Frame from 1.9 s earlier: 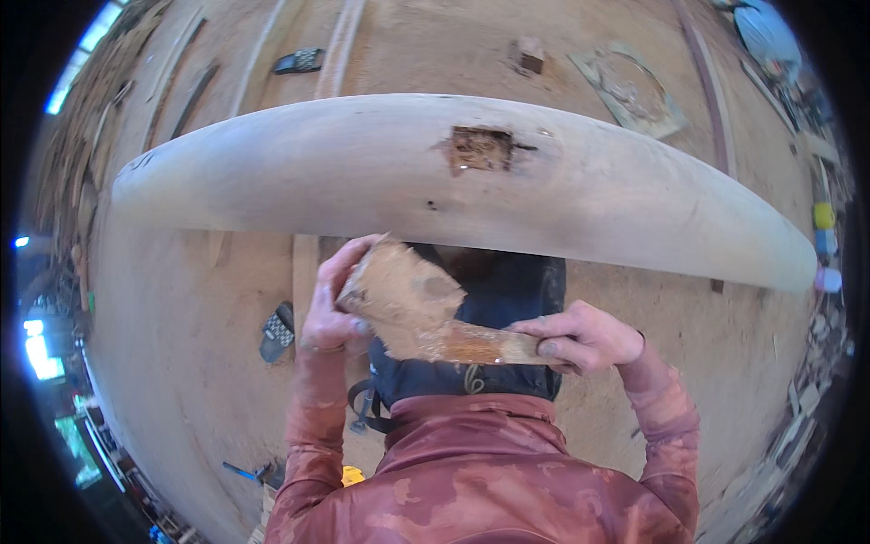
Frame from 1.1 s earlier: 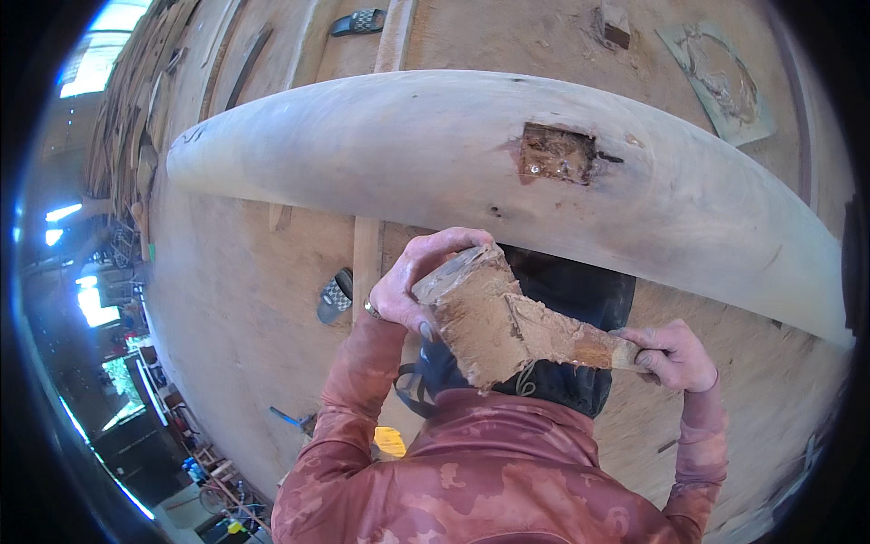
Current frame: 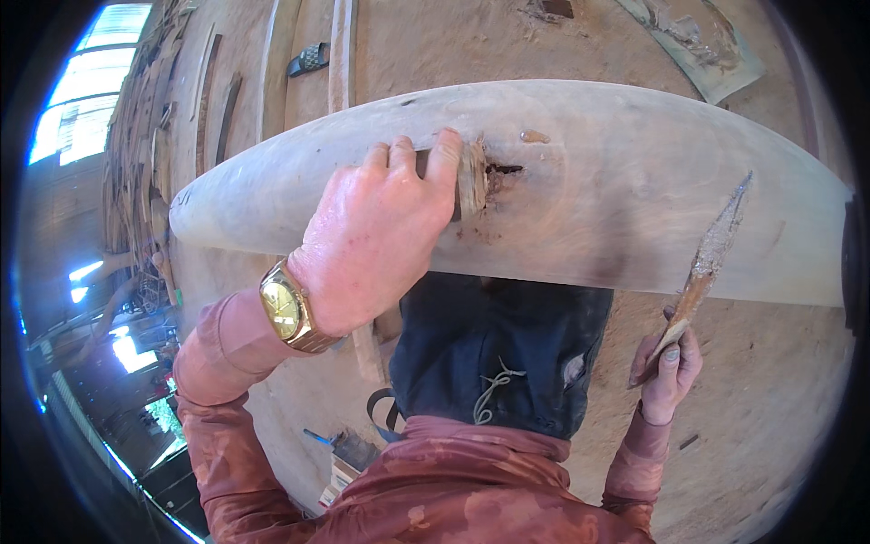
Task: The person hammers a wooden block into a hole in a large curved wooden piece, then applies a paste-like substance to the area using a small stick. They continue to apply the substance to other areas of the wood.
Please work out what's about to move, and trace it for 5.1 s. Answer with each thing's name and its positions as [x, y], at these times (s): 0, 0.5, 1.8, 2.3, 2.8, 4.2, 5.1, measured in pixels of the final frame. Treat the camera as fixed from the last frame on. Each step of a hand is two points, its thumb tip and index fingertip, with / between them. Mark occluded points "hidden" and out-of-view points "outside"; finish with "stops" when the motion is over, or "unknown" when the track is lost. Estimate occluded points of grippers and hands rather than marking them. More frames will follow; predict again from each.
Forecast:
wooden plug block: [451, 181] [455, 177] [432, 185] stops
flat paste-covered spreading stick: [699, 279] [713, 263] hidden hidden hidden hidden hidden
long dark wooden club: hidden hidden [423, 340] [405, 348] [269, 254] hidden hidden
left hand: [405, 213]/[435, 135] [411, 219]/[440, 133] [441, 321]/[458, 337] [394, 340]/[403, 353] [329, 353]/[303, 317] [486, 531]/[478, 518] outside/[475, 537]
right hand: [678, 350]/[654, 329] [687, 328]/[669, 284] [726, 41]/[723, 23] [444, 390]/[431, 363] [385, 347]/[382, 308] unknown

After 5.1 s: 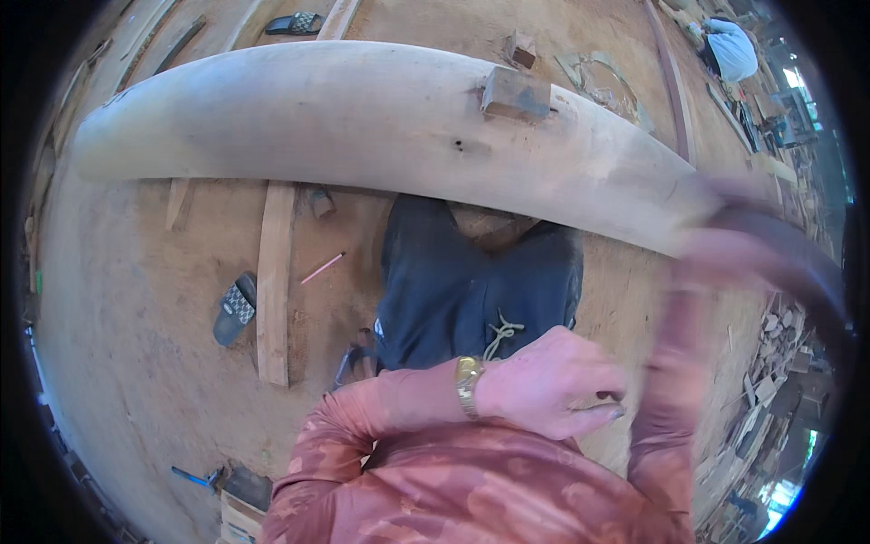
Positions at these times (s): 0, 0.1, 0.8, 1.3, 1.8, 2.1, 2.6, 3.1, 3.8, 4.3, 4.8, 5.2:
long dark wooden club: [775, 252] [583, 159] [739, 252] [790, 212] [587, 141] [535, 150] [288, 245] [272, 337] hidden hidden [353, 225] [289, 335]
left hand: [608, 414]/[606, 398] [599, 444]/[599, 427] [594, 419]/[595, 401] [584, 442]/[588, 422] [585, 417]/[591, 394] [563, 351]/[559, 331] [322, 262]/[312, 261] [281, 328]/[276, 340] [365, 53]/[349, 30] [370, 63]/[364, 48] [269, 162]/[250, 164] [337, 331]/[335, 348]
right hand: [600, 222]/[633, 199] [570, 240]/[596, 223] [609, 227]/[640, 206] [757, 216]/[787, 182] [570, 245]/[601, 230] [535, 254]/[561, 237] [455, 309]/[441, 280] [518, 275]/[518, 259] [636, 106]/[631, 101] [620, 118]/[615, 119] [639, 109]/[635, 107] [645, 180]/[642, 163]

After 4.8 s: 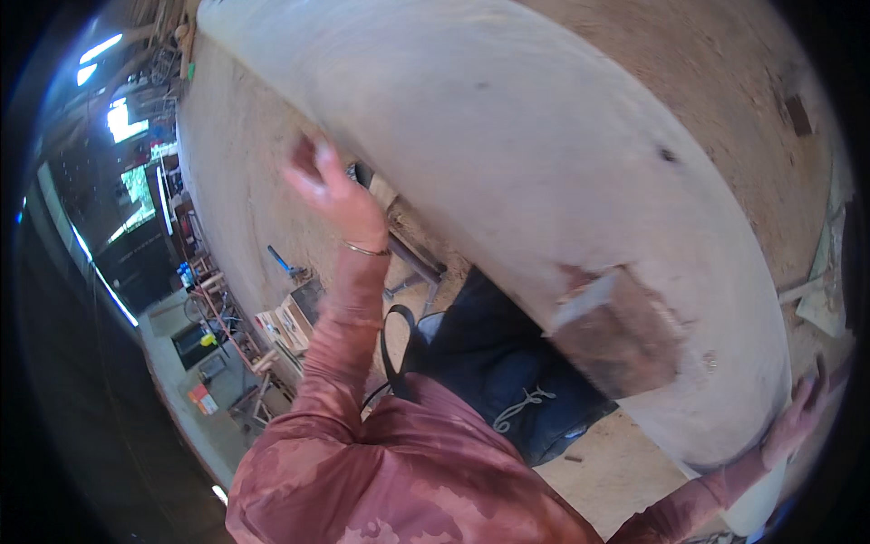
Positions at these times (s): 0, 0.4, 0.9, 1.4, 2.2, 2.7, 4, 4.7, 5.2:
flat paste-covered spreading stick: [805, 288] [805, 288] [805, 288] [805, 288] [805, 288] [805, 288] [805, 288] [805, 288] [770, 261]
long dark wooden club: [415, 256] [395, 222] [376, 229] hidden hidden [721, 263] [666, 386] [630, 451] [630, 451]
left hand: [345, 159]/[330, 148] [435, 244]/[430, 251] [444, 348]/[439, 330] [567, 314]/[546, 289] [582, 306]/[554, 286] [508, 338]/[492, 310] [472, 372]/[450, 346] [705, 433]/[732, 438] [683, 438]/[696, 421]
right hand: [813, 379]/[821, 360] [691, 462]/[717, 447] [378, 388]/[390, 337] unknown

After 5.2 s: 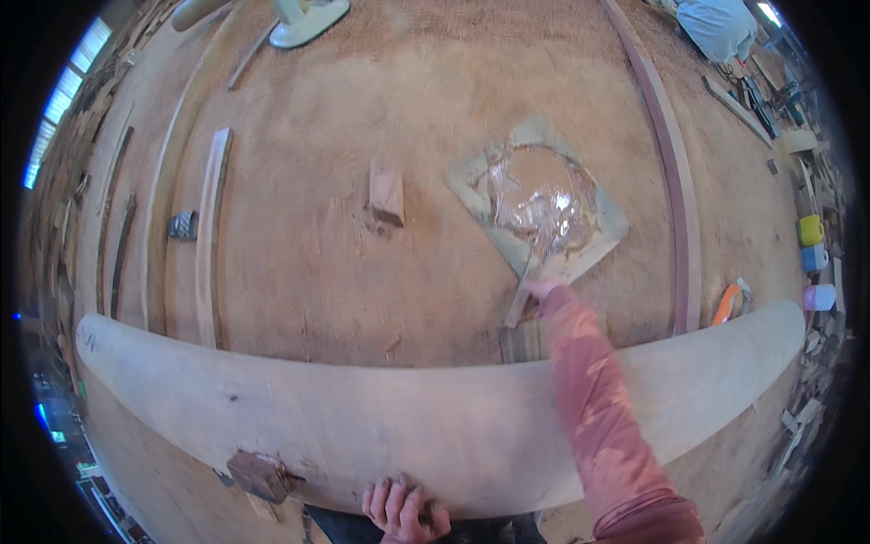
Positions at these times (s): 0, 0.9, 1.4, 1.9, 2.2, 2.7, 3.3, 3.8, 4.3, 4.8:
flat paste-covered spreading stick: [526, 286] [558, 261] [573, 256] [616, 261] [512, 465] [432, 497] [409, 465] [410, 495] [370, 486] [408, 501]
left hand: [437, 501]/[417, 487] [438, 506]/[426, 493] [436, 503]/[431, 495] [240, 482]/[221, 474] [177, 393]/[164, 386] [181, 391]/[176, 386] [175, 395]/[171, 387] stops
right hand: [525, 283]/[536, 293] [565, 295]/[562, 275] [577, 281]/[572, 265] [612, 332]/[614, 316] outside/[513, 532] outside [429, 542]/[398, 519] outside outside/[341, 539] outside

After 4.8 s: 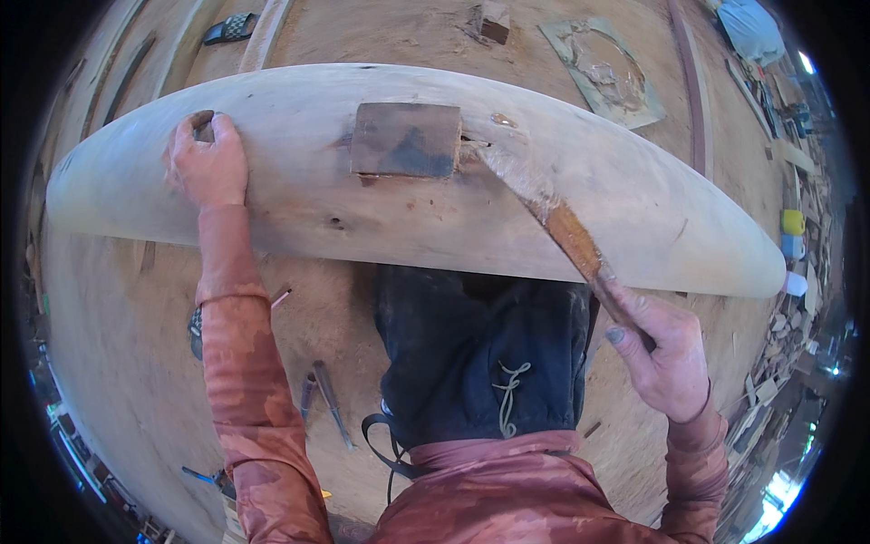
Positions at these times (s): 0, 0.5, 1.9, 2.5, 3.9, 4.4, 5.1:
flat paste-covered spreading stick: [571, 238] [558, 186] [609, 97] [613, 64] [567, 207] [536, 225] [560, 250]
left hand: [216, 117]/[210, 116] [211, 122]/[205, 120] [172, 180]/[172, 168] [184, 171]/[182, 159] [221, 116]/[212, 113] stops
right hand: [614, 330]/[606, 274] [624, 251]/[596, 204] [615, 113]/[613, 108] [628, 83]/[617, 80] [617, 293]/[599, 243] [575, 324]/[571, 265] [629, 328]/[606, 272]

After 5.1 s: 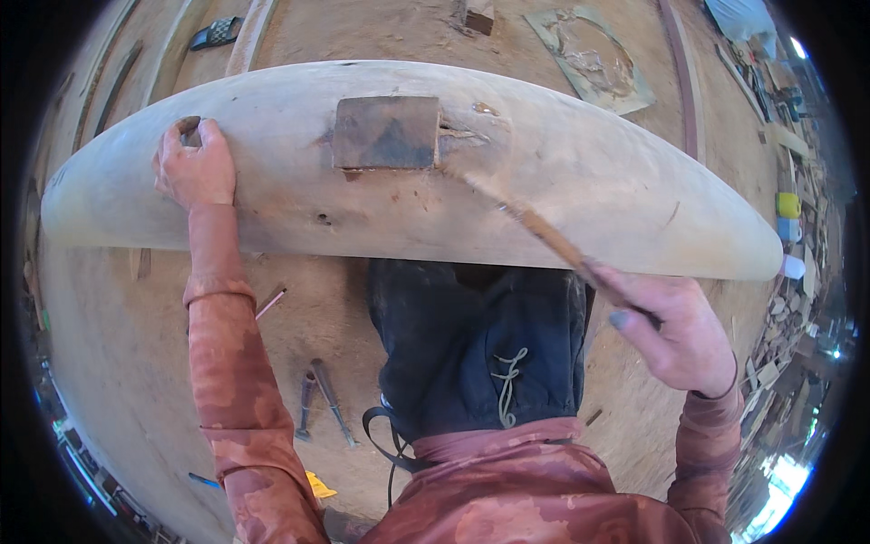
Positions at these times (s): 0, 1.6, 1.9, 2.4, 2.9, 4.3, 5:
flat paste-covered spreading stick: [548, 237] [497, 244] [460, 224] [556, 246] [556, 159] [614, 119] [589, 140]
left hand: [202, 122]/[194, 121] [204, 133]/[196, 126] [203, 131]/[195, 125] [200, 132]/[192, 126] [191, 141]/[187, 135] [207, 127]/[202, 122] [213, 117]/[206, 113]
right hand: [622, 314]/[596, 258] [495, 358]/[517, 277] [446, 351]/[473, 264] [635, 327]/[611, 267] [652, 144]/[602, 118] [680, 133]/[660, 109] [676, 176]/[646, 139]

